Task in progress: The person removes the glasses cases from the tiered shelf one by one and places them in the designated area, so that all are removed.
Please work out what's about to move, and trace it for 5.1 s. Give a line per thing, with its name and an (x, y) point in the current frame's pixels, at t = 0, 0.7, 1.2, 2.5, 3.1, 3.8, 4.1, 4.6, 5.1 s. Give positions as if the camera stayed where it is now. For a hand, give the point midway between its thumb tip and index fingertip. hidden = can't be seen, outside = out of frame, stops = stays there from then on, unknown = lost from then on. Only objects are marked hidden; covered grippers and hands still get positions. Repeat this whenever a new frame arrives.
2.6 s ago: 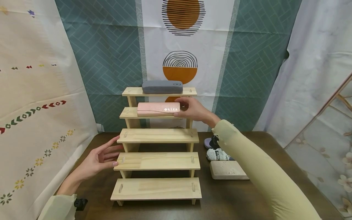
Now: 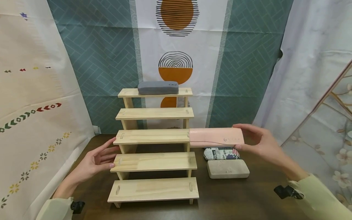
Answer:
pink glasses case: (216, 137) (241, 161) (242, 180) (236, 189) stops
right hand: (233, 137) (259, 161) (258, 177) (250, 188) (249, 188) (248, 187) (248, 187) (248, 187) (250, 174)

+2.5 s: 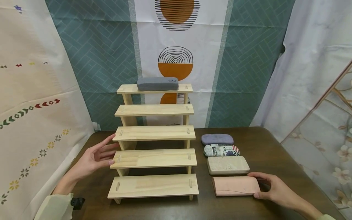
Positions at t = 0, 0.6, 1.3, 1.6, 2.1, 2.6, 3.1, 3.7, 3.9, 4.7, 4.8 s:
right hand: (249, 185) (248, 184) (248, 184) (248, 184) (248, 184) (250, 171) (215, 112) (180, 83) (175, 81) stops

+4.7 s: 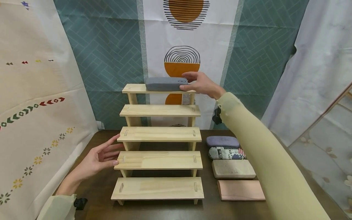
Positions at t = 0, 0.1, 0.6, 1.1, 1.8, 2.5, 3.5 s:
gray glasses case: (167, 84) (167, 84) (175, 85) (192, 90) (233, 111) (268, 141) (283, 167)
right hand: (180, 82) (179, 82) (186, 85) (205, 89) (248, 109) (282, 139) (297, 164)

